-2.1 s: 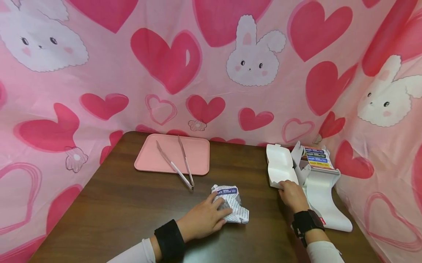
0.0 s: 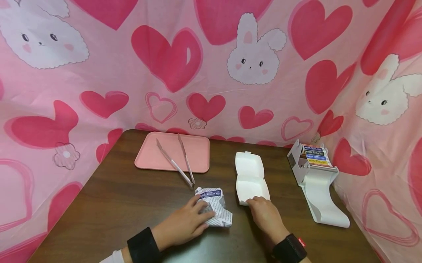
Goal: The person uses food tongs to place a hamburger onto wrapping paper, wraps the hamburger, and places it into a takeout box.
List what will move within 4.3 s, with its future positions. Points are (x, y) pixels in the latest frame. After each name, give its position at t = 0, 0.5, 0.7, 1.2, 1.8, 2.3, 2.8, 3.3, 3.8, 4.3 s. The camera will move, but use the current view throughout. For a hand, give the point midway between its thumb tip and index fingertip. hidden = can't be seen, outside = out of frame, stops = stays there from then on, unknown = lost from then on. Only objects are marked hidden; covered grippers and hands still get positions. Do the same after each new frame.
hamburger wrapped in newsprint paper: (213, 207) (207, 209) (204, 209) (197, 212) (191, 213) (185, 214) (181, 214) (180, 214) (183, 208) (219, 191)
white clamshell takeout box with burger print: (251, 178) (242, 181) (238, 182) (231, 184) (225, 184) (230, 180) stops
left hand: (209, 222) (202, 224) (199, 225) (192, 228) (185, 229) (179, 229) (169, 215) (167, 213) (170, 206) (206, 186)
right hand: (247, 208) (238, 212) (234, 214) (226, 216) (220, 218) (199, 211) (188, 209) (186, 211) (190, 205) (224, 189)

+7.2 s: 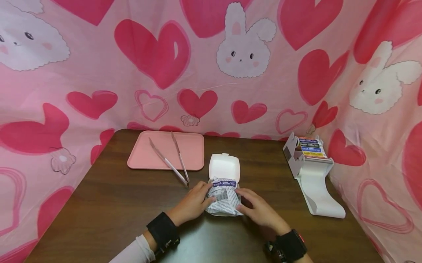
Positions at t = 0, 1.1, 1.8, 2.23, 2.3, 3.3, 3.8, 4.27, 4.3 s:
left hand: (211, 193) (211, 193) (211, 191) (210, 181) (210, 178) (209, 157) (212, 151) (211, 169) (211, 171)
right hand: (233, 201) (233, 201) (233, 203) (238, 191) (239, 187) (234, 163) (240, 157) (237, 173) (236, 176)

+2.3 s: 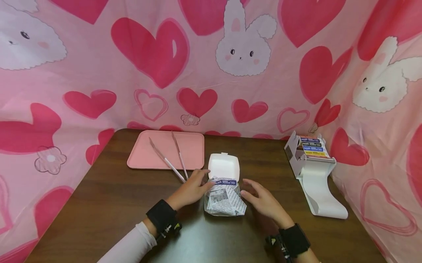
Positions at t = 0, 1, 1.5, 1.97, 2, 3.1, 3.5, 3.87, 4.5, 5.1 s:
white clamshell takeout box with burger print: (224, 178) (224, 179) (224, 180) (224, 187) (224, 188) (223, 199) (222, 200) (221, 200) stops
left hand: (209, 178) (209, 157) (211, 151) (210, 169) (210, 172) (208, 200) (207, 206) (206, 205) (207, 203) (208, 202)
right hand: (239, 188) (234, 163) (240, 157) (236, 174) (236, 176) (233, 207) (232, 209) stops

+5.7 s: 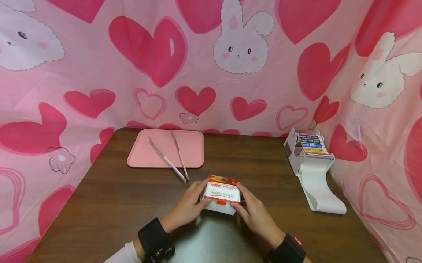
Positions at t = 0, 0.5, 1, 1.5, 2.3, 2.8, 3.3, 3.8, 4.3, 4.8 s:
left hand: (207, 191) (206, 188) (206, 189) (208, 188) (208, 189) (207, 187) (207, 191) (207, 202) stops
right hand: (231, 197) (232, 194) (231, 192) (226, 192) (227, 192) (230, 193) (231, 197) (231, 205) stops

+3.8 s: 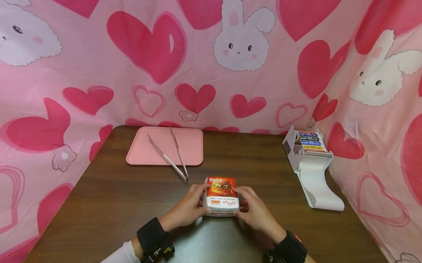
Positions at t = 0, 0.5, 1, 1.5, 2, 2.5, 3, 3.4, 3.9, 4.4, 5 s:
right hand: (231, 203) (229, 205) (230, 203) (228, 201) (226, 202) (226, 203) stops

